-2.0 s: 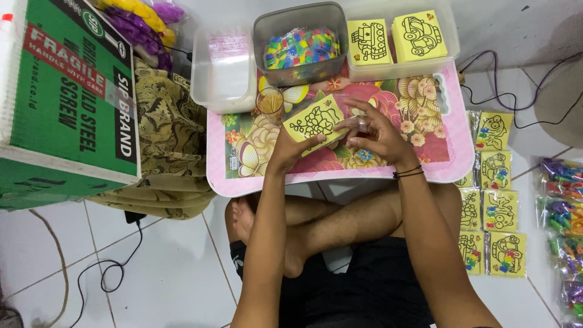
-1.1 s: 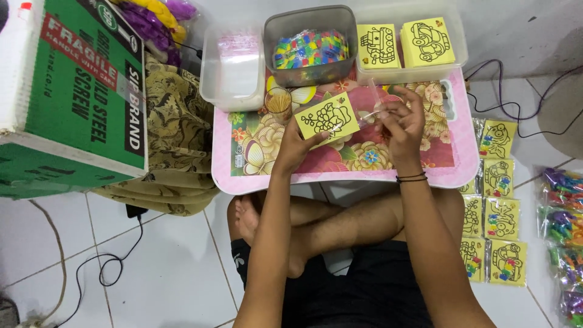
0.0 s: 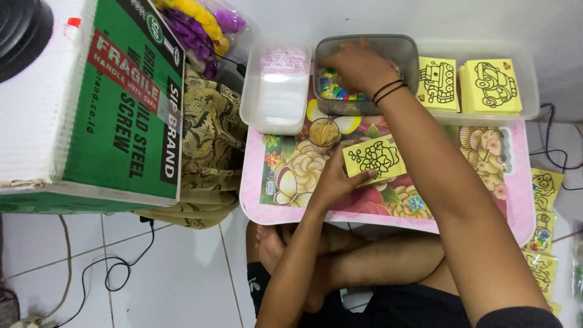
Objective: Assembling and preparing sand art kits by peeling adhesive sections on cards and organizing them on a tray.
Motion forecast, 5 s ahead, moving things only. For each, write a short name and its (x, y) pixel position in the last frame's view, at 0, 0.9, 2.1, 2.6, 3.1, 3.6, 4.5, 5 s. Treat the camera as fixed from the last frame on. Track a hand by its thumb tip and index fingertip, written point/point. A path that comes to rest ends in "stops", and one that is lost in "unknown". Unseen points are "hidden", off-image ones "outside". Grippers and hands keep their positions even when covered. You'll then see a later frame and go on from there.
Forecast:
yellow cartoon card in clear sleeve: (374, 159) (372, 163) (374, 174) (372, 177) (374, 177) (372, 175) (373, 158) (386, 176)
small packet of colored sand: (351, 80) (469, 131) (383, 172) (375, 175) (376, 174) (372, 172) (366, 157) (390, 185)
left hand: (373, 176)/(361, 146) (372, 180)/(357, 151) (369, 188)/(360, 155) (366, 178)/(359, 168) (365, 177)/(361, 165) (366, 178)/(360, 156) (365, 173)/(357, 159) (369, 182)/(362, 140)
right hand: (346, 77)/(324, 68) (453, 133)/(448, 120) (389, 182)/(395, 144) (380, 177)/(386, 164) (386, 171)/(393, 158) (386, 171)/(396, 163) (399, 171)/(400, 164) (402, 157)/(409, 151)

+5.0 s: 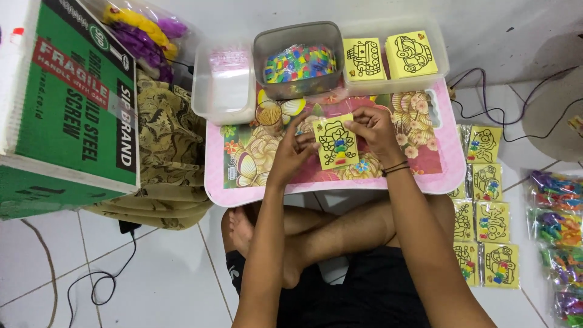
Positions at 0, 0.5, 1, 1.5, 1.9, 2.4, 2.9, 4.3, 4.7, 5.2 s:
left hand: (318, 146)/(306, 111) (315, 144)/(300, 106) (316, 146)/(306, 111) (312, 141)/(299, 106) (312, 141)/(295, 105) (310, 139)/(305, 109) (311, 139)/(306, 110) (313, 134)/(312, 127) (312, 130)/(312, 128) (309, 129)/(309, 124)
right hand: (348, 124)/(353, 118) (350, 113)/(352, 100) (352, 112)/(357, 103) (354, 111)/(349, 102) (345, 117)/(340, 106) (344, 120)/(347, 97) (344, 117)/(347, 111) stops

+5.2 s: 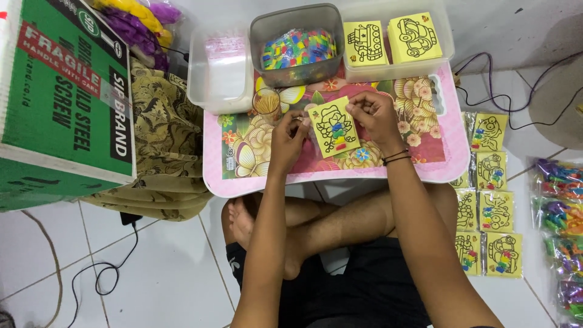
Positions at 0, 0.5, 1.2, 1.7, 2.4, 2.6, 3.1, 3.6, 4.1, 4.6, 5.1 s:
right hand: (349, 107)/(350, 103) (346, 105)/(349, 102) (349, 106)/(349, 105) (349, 105)/(349, 105) (348, 104)/(349, 106) (352, 110)/(349, 105) (351, 118)/(346, 106) (346, 121)/(345, 105) (346, 109)/(347, 105) (343, 108)/(350, 87) (343, 110)/(341, 105)

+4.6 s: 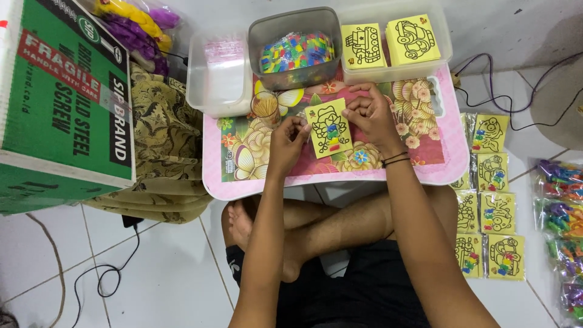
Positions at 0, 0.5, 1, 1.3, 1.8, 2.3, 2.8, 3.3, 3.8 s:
yellow cartoon card in clear sleeve: (329, 128) (330, 125) (362, 121) (454, 129) (530, 175) (502, 215) (506, 213) (497, 208) (493, 211)
small packet of colored sand: (332, 135) (334, 133) (364, 128) (454, 138) (527, 183) hidden hidden hidden hidden
left hand: (310, 126)/(309, 127) (309, 127)/(303, 114) (308, 128)/(307, 115) (310, 126)/(311, 116) (312, 126)/(314, 120) (309, 127)/(310, 124) (305, 128)/(305, 124) (309, 129)/(310, 126) (312, 128)/(313, 125)
right hand: (343, 111)/(350, 90) (343, 113)/(341, 108) (370, 113)/(370, 99) (462, 126)/(467, 108) (541, 178)/(545, 158) (516, 215)/(509, 200) (510, 211)/(512, 201) (489, 206)/(497, 200) (517, 177)/(530, 165)

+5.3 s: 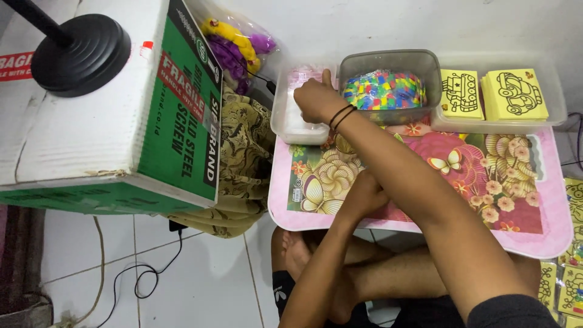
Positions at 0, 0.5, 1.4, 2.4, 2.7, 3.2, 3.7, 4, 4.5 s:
clear plastic sleeve: (305, 96) (356, 88) (405, 192) (409, 186) (416, 191) (418, 188) (415, 193) (415, 191) (444, 197)
left hand: (394, 190)/(397, 181) (389, 172)/(398, 167) (398, 186)/(393, 193) (397, 193)/(390, 189) (406, 199)/(400, 200) (405, 199)/(403, 194) (397, 193)/(393, 189) (397, 192)/(393, 191) (382, 174)/(405, 174)
right hand: (308, 114)/(306, 106) (383, 95)/(382, 98) (433, 179)/(422, 176) (434, 178)/(430, 170) (442, 171)/(432, 162) (439, 169)/(434, 165) (434, 184)/(435, 164) (428, 190)/(426, 178) (453, 184)/(452, 190)

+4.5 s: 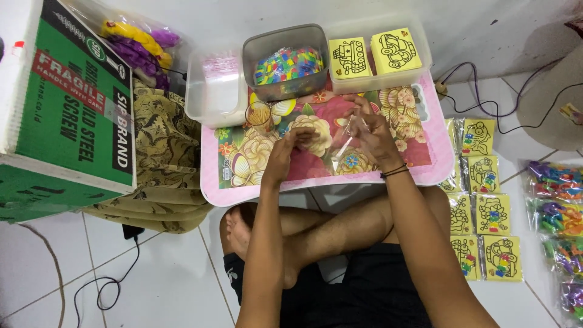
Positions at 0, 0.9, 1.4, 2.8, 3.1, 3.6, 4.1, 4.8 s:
clear plastic sleeve: (344, 141) (332, 139) (326, 142) (318, 150) (319, 149) (316, 149) (313, 149) (318, 159)
yellow card with car drawing: (396, 50) (396, 50) (396, 50) (396, 50) (396, 50) (391, 50) (384, 91) (369, 108)
left hand: (289, 132)/(315, 131) (316, 149)/(315, 147) (317, 147)/(320, 152) (314, 138)/(314, 142) (315, 139)/(315, 142) (314, 141)/(313, 144) (312, 143)/(310, 145) (315, 154)/(314, 155)
right hand: (348, 128)/(350, 134) (373, 118)/(348, 128) (341, 118)/(335, 130) (388, 66)/(402, 57) (390, 72)/(402, 61) (395, 58)/(393, 60) (415, 76)/(409, 75) (392, 115)/(395, 105)

